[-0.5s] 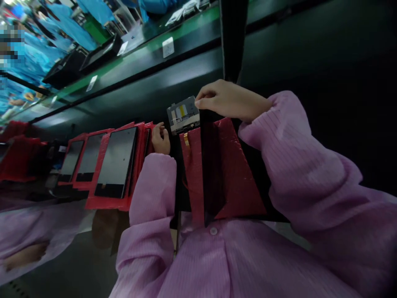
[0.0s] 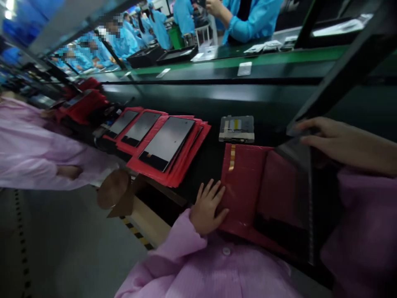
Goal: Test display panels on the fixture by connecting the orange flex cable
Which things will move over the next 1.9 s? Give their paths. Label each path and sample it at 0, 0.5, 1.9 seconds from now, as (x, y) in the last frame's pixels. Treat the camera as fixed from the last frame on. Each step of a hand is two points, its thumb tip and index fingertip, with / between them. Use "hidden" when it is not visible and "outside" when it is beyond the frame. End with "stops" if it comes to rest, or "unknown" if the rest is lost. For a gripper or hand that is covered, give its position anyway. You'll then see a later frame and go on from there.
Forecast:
display panel with silver back: (292, 195) hidden (256, 191)
orange flex cable: (232, 159) (232, 159) (236, 177)

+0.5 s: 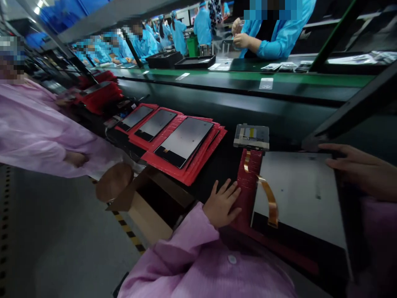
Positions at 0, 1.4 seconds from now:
orange flex cable: (264, 184) (250, 184)

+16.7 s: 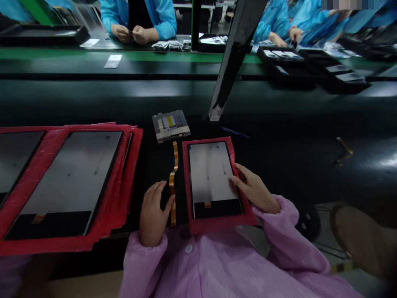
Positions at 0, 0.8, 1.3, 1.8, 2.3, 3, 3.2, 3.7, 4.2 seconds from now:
display panel on red sleeve: (213, 178) (202, 175) (202, 175) (202, 175) (202, 175) (202, 175) (215, 182) (215, 181) (209, 193)
orange flex cable: (173, 178) (177, 171) (157, 168) (162, 170) (165, 175) (196, 142) (208, 132) (207, 138) (199, 144)
left hand: (173, 195)/(167, 181) (171, 185)/(173, 183) (168, 175)/(168, 174) (175, 181)/(175, 177) (178, 185)/(178, 180) (177, 209)/(177, 217) (192, 228)/(193, 245) (197, 216)/(211, 230) (181, 229)/(191, 226)
right hand: (233, 175)/(231, 164) (199, 189)/(191, 182) (177, 179)/(179, 177) (181, 177)/(186, 179) (180, 175)/(182, 175) (190, 150)/(191, 154) (199, 136)/(197, 145) (196, 139)/(197, 148) (191, 148)/(192, 156)

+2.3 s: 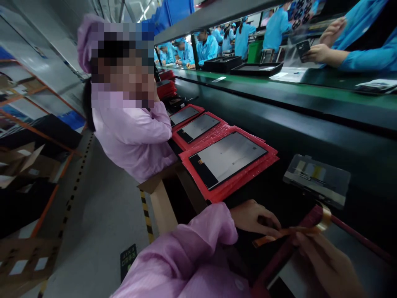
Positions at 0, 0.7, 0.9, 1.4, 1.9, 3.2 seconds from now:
display panel on red sleeve: (341, 269) (341, 269) outside outside outside (310, 280)
orange flex cable: (307, 229) (395, 245) outside outside (394, 249) (346, 234)
left hand: (282, 240)/(281, 233) (264, 256)/(254, 259) (259, 292)/outside (275, 294)/outside (245, 271)/(249, 283) (281, 236)/(273, 233)
right hand: (295, 236)/(292, 236) (353, 237)/(335, 237) (392, 239)/(364, 241) (371, 233)/(359, 243) (351, 235)/(334, 240) (329, 238)/(310, 232)

